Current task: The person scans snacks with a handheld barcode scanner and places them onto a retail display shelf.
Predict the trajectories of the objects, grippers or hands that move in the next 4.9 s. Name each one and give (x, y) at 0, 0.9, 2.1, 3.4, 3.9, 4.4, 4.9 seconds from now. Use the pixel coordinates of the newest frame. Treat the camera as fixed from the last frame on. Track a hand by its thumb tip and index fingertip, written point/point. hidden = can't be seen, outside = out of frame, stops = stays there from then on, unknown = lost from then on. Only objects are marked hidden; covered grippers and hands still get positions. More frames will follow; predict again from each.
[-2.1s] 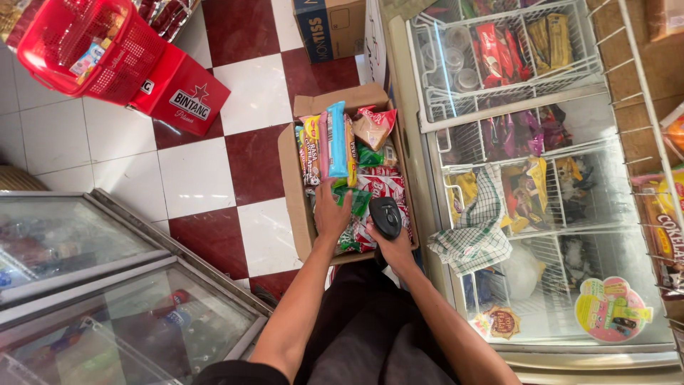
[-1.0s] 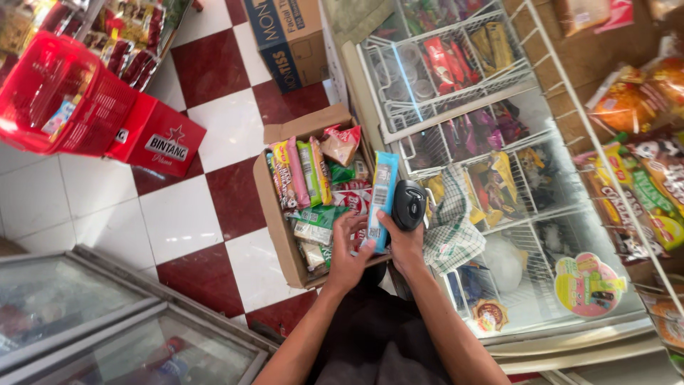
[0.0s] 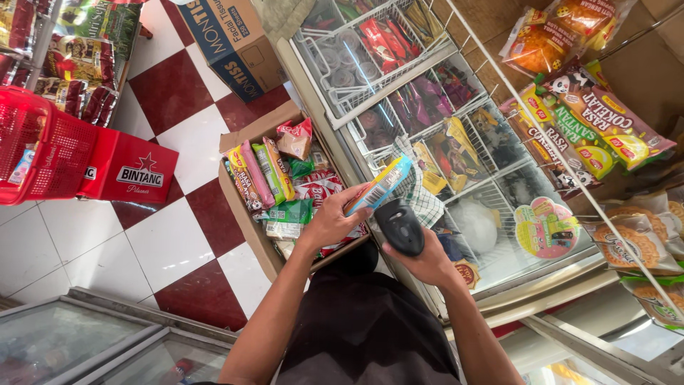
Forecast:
black handheld barcode scanner: (400, 227) (535, 210) (650, 148) (441, 204) (346, 217) (329, 211) (362, 195)
blue yogurt snack pack: (379, 186) (493, 140) (598, 95) (603, 133) stops
pink and brown chocolate snack pack: (279, 169) (279, 169) (279, 169) (279, 169) (279, 169) (289, 185) (342, 195)
left hand: (370, 211)/(369, 184) (502, 177)/(493, 154) (579, 74)/(567, 52) (369, 177)/(371, 177) (312, 212)/(306, 203) (297, 212)/(283, 196) (334, 229)/(320, 202)
right hand: (385, 247)/(393, 238) (499, 212)/(513, 206) (605, 146)/(618, 147) (416, 206)/(422, 195) (330, 228)/(339, 225) (313, 223)/(319, 223) (338, 204)/(346, 195)

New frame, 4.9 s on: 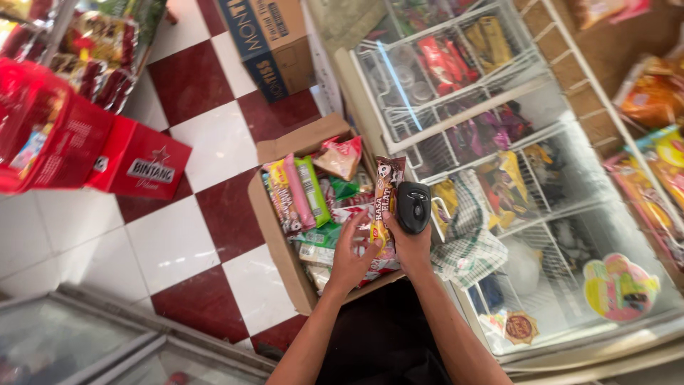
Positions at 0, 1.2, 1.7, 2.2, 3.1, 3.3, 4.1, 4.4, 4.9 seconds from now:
black handheld barcode scanner: (413, 206) (452, 240) (529, 244) outside outside outside outside outside (450, 251)
pink and brown chocolate snack pack: (385, 203) (412, 189) (473, 194) (610, 209) outside outside outside outside outside
left hand: (379, 241)/(365, 210) (416, 194)/(411, 189) (480, 202)/(480, 186) (624, 224)/(644, 202) outside outside outside outside (400, 240)/(398, 238)
right hand: (386, 215)/(393, 205) (425, 251)/(430, 247) (497, 240)/(507, 225) outside outside outside outside outside (429, 258)/(435, 255)

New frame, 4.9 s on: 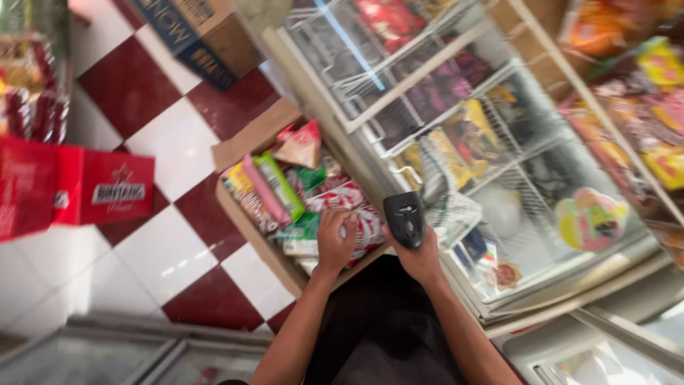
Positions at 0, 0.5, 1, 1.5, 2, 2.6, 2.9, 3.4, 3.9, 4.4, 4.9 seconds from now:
black handheld barcode scanner: (405, 218) (341, 222) (331, 222) (347, 199) (375, 199) (368, 221) (404, 200) (490, 177) (665, 176) outside outside
green santan snack pack: (279, 185) (279, 185) (280, 176) (316, 181) (344, 197) (347, 186) (360, 185) (427, 183) (553, 122) (674, 72) outside
left hand: (355, 217)/(354, 216) (294, 217)/(275, 206) (306, 205)/(286, 205) (319, 224)/(304, 218) (347, 223)/(334, 195) (339, 207)/(332, 182) (346, 201)/(346, 184) (405, 192)/(402, 170) (526, 94)/(531, 62) (672, 22)/outside (658, 29)/outside
right hand: (385, 230)/(392, 225) (330, 237)/(335, 231) (320, 238)/(326, 231) (329, 212)/(336, 208) (349, 211)/(357, 195) (356, 240)/(363, 232) (383, 212)/(387, 209) (457, 181)/(473, 165) (613, 157)/(641, 157) outside (680, 119)/outside

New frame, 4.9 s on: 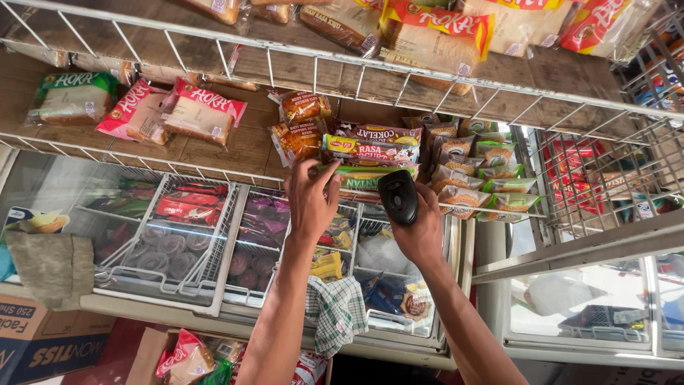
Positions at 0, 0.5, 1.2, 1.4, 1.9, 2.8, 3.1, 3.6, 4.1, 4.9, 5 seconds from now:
black handheld barcode scanner: (398, 197) (383, 208) (383, 262) (347, 331) outside outside outside outside (330, 319) (421, 226) (424, 222)
green santan snack pack: (369, 176) (359, 188) (373, 199) stops
pink and brown chocolate snack pack: outside outside outside outside outside outside outside outside (301, 367) (358, 234) (364, 219)
left hand: (338, 179)/(337, 163) (340, 201)/(339, 192) (335, 271)/(331, 253) (293, 365)/(293, 359) outside outside outside outside outside (344, 243)/(343, 223) (349, 225)/(350, 209)
right hand: (389, 210)/(403, 188) (381, 224)/(393, 202) (363, 273)/(374, 258) (327, 346)/(328, 331) outside outside outside outside (328, 328)/(312, 320) (398, 240)/(403, 226) (400, 233)/(412, 219)

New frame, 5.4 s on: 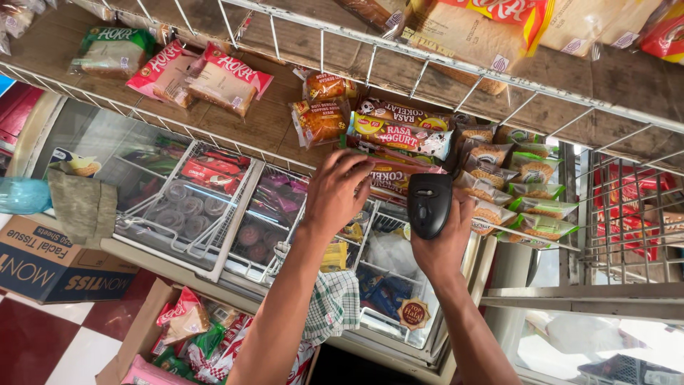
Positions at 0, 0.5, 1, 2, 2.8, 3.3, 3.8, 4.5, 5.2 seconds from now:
black handheld barcode scanner: (429, 204) (406, 197) (407, 194) (284, 349) (254, 357) (240, 346) (264, 339) outside (267, 323)
pink and brown chocolate snack pack: (390, 174) (377, 177) (383, 171) hidden hidden hidden hidden hidden hidden
pink and brown chocolate snack pack: (155, 374) (155, 374) (155, 374) (155, 374) (190, 371) (223, 377) (241, 374) outside outside
left hand: (367, 181)/(370, 165) (373, 186)/(369, 165) (377, 192)/(368, 162) outside (222, 384)/(215, 380) outside outside/(246, 377) outside outside
right hand: (417, 216)/(440, 190) (406, 215)/(421, 182) (399, 210)/(414, 179) (279, 374)/(282, 360) (251, 381)/(253, 367) (230, 378)/(235, 359) (255, 368)/(258, 349) outside (255, 347)/(251, 325)

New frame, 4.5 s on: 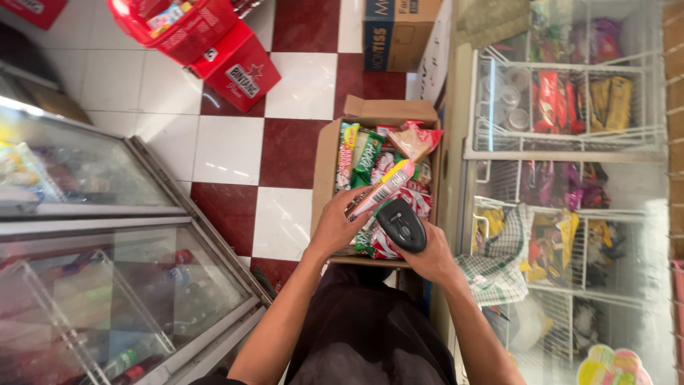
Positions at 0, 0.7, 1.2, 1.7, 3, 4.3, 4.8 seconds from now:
black handheld barcode scanner: (402, 225) (486, 226) (672, 346) outside (608, 324) (415, 220) (491, 243)
pink and brown chocolate snack pack: (379, 189) (425, 209) (621, 283) outside outside stops
blue yogurt snack pack: (346, 156) (346, 156) (346, 156) (346, 156) (346, 156) (381, 184) (459, 225)
left hand: (370, 213)/(370, 186) (403, 230)/(407, 201) (589, 252)/(639, 258) outside (583, 274)/(592, 271) (374, 202)/(363, 183) (440, 253)/(436, 231)
right hand: (394, 241)/(405, 228) (461, 224)/(471, 209) (626, 316)/(657, 318) outside (578, 297)/(592, 293) (396, 224)/(400, 216) (454, 234)/(471, 232)

